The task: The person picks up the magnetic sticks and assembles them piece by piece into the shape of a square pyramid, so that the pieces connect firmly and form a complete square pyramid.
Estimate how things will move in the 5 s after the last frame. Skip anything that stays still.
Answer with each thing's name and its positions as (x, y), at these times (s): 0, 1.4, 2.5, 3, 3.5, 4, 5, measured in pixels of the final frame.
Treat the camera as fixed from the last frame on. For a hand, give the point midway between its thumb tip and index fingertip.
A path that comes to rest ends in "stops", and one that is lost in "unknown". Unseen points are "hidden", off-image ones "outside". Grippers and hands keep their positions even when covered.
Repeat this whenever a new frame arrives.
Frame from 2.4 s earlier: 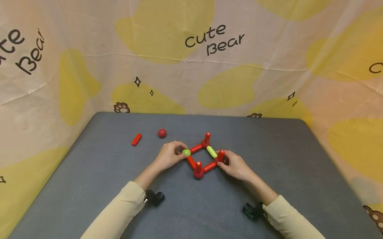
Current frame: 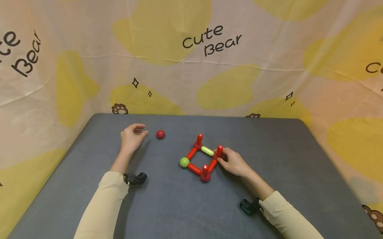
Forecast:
red magnetic stick: hidden (138, 139) (170, 146) (181, 152) (185, 155) (184, 156) (187, 161)
left hand: (143, 129) (136, 137) (170, 149) (180, 154) (184, 157) (183, 160) (186, 168)
right hand: (213, 156) (214, 156) (213, 156) (213, 156) (213, 156) (213, 155) (211, 146)

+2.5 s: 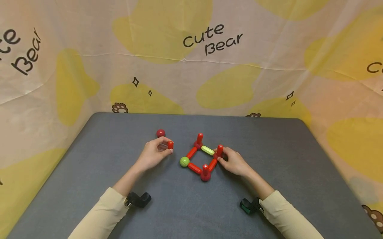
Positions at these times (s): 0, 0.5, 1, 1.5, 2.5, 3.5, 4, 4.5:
red magnetic stick: (171, 145) (181, 151) (185, 154) (185, 156) (188, 160) (188, 159) (192, 158) (194, 156)
left hand: (170, 148) (181, 153) (184, 157) (184, 159) (186, 167) (186, 161) (192, 159) (194, 157)
right hand: (214, 155) (214, 155) (214, 156) (214, 155) (211, 146) (211, 164) (210, 160) (206, 156)

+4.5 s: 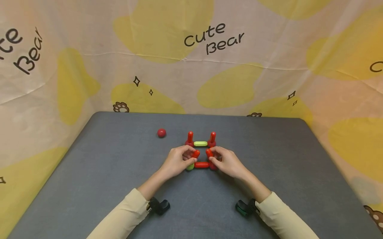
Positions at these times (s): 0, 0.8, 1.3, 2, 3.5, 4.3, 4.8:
left hand: (194, 157) (195, 156) (194, 154) (187, 136) (194, 144) stops
right hand: (206, 156) (204, 155) (208, 151) (211, 135) (205, 145) stops

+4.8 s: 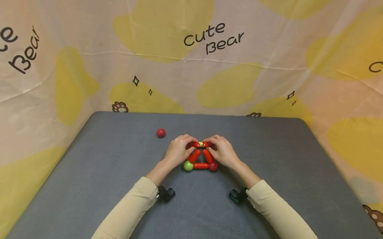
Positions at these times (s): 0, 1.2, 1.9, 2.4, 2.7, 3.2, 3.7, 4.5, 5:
red magnetic ball: (161, 133) (161, 133) (161, 133) (161, 133) (161, 133) (161, 132) (161, 133) (181, 136) (195, 141)
left hand: (194, 146) (194, 146) (192, 145) (171, 132) (163, 126) (161, 130) (161, 132) (180, 136) (195, 141)

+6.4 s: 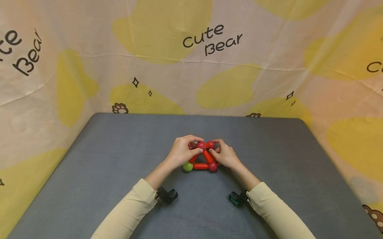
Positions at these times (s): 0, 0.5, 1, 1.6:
left hand: (201, 146) (200, 146) (186, 153) (185, 160)
right hand: (209, 147) (209, 147) (213, 151) (211, 159)

